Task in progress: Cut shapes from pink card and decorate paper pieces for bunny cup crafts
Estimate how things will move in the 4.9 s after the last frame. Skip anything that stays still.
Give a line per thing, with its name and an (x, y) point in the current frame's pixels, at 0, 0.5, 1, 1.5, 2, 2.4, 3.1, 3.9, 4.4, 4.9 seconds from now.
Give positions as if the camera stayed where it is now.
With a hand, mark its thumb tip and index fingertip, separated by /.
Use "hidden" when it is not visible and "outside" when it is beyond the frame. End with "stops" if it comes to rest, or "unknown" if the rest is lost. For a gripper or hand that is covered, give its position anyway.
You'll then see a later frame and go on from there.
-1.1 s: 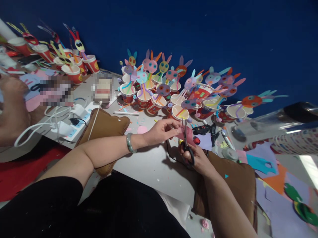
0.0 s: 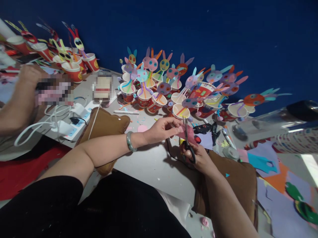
black-handled scissors: (187, 139) (187, 139) (187, 139) (187, 140) (186, 140) (185, 140) (185, 141) (199, 144) (215, 141) (214, 141)
pink card sheet: (187, 133) (187, 133) (187, 133) (188, 133) (188, 133) (187, 133) (187, 133) (186, 130) (191, 143) (191, 143)
left hand: (184, 130)/(178, 131) (184, 130)/(178, 129) (182, 128)/(177, 128) (180, 127)/(176, 127) (180, 126)/(175, 126) (178, 125)/(174, 125) (181, 123)/(175, 124) (178, 122)/(173, 122) (181, 130)/(178, 130) (184, 130)/(179, 130)
right hand: (180, 149)/(185, 152) (179, 149)/(185, 152) (179, 149)/(185, 152) (179, 150)/(188, 152) (179, 150)/(187, 153) (179, 150)/(187, 153) (179, 150)/(186, 153) (191, 155)/(193, 153) (192, 139)/(202, 143) (191, 139)/(203, 144)

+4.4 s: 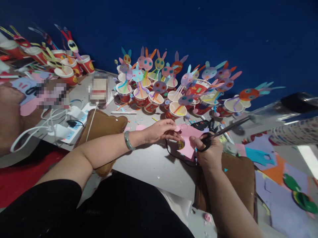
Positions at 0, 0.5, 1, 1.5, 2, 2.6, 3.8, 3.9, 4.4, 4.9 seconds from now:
black-handled scissors: (213, 137) (211, 137) (212, 136) (212, 136) (210, 136) (208, 136) (205, 137) (205, 137) (206, 137) (208, 136)
pink card sheet: (189, 140) (189, 140) (189, 142) (189, 142) (188, 141) (185, 142) stops
left hand: (179, 127)/(176, 128) (181, 127)/(176, 127) (182, 126)/(176, 128) (182, 129)/(176, 129) (179, 123)/(175, 124) (182, 127)/(175, 127) (179, 130)/(170, 125) (178, 130)/(170, 124) (176, 127)/(172, 124) (177, 125)/(176, 124)
right hand: (190, 136)/(199, 139) (189, 136)/(200, 140) (190, 135)/(200, 141) (190, 136)/(200, 141) (190, 135)/(199, 139) (187, 137)/(196, 140) (183, 139)/(194, 142) (183, 139)/(194, 142) (185, 138)/(195, 140) (187, 137)/(196, 140)

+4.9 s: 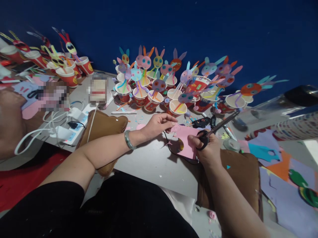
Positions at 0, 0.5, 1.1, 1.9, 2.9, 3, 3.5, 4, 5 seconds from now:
black-handled scissors: (209, 134) (207, 134) (205, 135) hidden (202, 133) (201, 134) (212, 133) (212, 133) (212, 140)
pink card sheet: (185, 139) (184, 139) (183, 142) (185, 120) (190, 130) (190, 130) (185, 127) (184, 126) (185, 124)
left hand: (177, 124)/(176, 122) (179, 122)/(174, 121) (177, 132)/(174, 130) (175, 124)/(171, 122) (181, 133)/(175, 138) (182, 136)/(175, 140) (183, 137)/(173, 140) (186, 135)/(175, 139) (183, 134)/(175, 137)

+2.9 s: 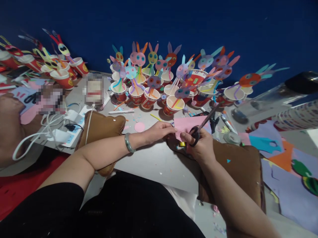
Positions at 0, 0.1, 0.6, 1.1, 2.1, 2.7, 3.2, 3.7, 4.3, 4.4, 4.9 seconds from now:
black-handled scissors: (200, 128) (199, 129) (210, 127) (210, 128) (211, 135) (210, 135) (206, 134) (204, 132) (199, 132) (200, 133) (218, 132)
pink card sheet: (188, 126) (188, 126) (183, 123) (182, 122) (182, 120) (182, 120) (182, 121) (185, 122) (183, 122) (182, 122) (183, 98)
left hand: (179, 130)/(173, 135) (180, 132)/(173, 137) (181, 133)/(171, 137) (183, 131)/(173, 135) (181, 130)/(173, 133) (181, 129)/(174, 133) (184, 130)/(174, 135) (179, 127)/(174, 135) (182, 136)/(175, 135) (183, 136)/(178, 135) (189, 113)/(185, 112)
right hand: (179, 132)/(190, 136) (179, 132)/(190, 136) (185, 129)/(191, 134) (186, 129)/(191, 135) (182, 134)/(193, 137) (182, 134)/(194, 138) (180, 133)/(191, 137) (180, 132)/(190, 137) (176, 134)/(188, 138) (177, 134)/(188, 138) (189, 130)/(192, 134)

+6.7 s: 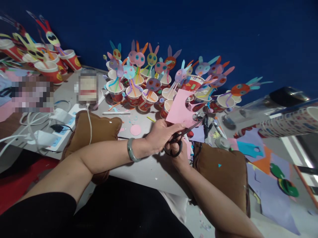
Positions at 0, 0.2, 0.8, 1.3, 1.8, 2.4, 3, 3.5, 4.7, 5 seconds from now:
pink card sheet: (180, 110) (180, 109) (180, 107) (181, 103) (183, 100) (183, 100) (183, 101) (185, 103) (189, 106) (190, 106)
left hand: (189, 123)/(184, 130) (190, 123)/(184, 130) (189, 121)/(184, 126) (189, 120)/(184, 123) (190, 118)/(183, 119) (188, 119)/(182, 116) (189, 118)/(185, 116) (184, 121)/(181, 121) stops
right hand: (172, 141)/(170, 142) (172, 140)/(169, 143) (173, 140)/(171, 143) (175, 143)/(173, 144) (177, 144)/(175, 145) (177, 145)/(176, 145) (178, 146)/(177, 146) (181, 146)/(178, 146) (186, 151)/(185, 148) (186, 152)/(185, 149)

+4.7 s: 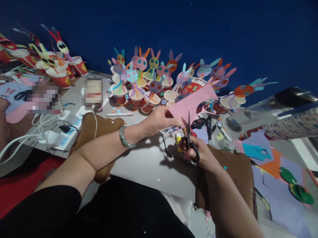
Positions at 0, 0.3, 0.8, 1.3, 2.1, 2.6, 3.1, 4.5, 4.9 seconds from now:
black-handled scissors: (189, 138) (188, 138) (185, 139) (184, 140) (183, 140) (206, 154) (207, 140) (215, 142) (216, 140)
pink card sheet: (190, 107) (190, 107) (190, 108) (191, 111) (196, 119) (184, 107) (193, 129) (203, 128) (203, 126)
left hand: (186, 123)/(182, 121) (184, 124)/(182, 122) (181, 126)/(179, 124) (179, 128)/(176, 127) (171, 125)/(169, 125) (176, 120)/(171, 118) (180, 139)/(175, 137) (196, 135)/(184, 135) (187, 129)/(179, 130)
right hand: (188, 151)/(187, 149) (187, 152)/(187, 150) (184, 152)/(187, 152) (183, 154)/(187, 152) (176, 153)/(187, 151) (196, 171)/(196, 159) (182, 138)/(190, 139) (189, 133)/(197, 141) (190, 133)/(194, 140)

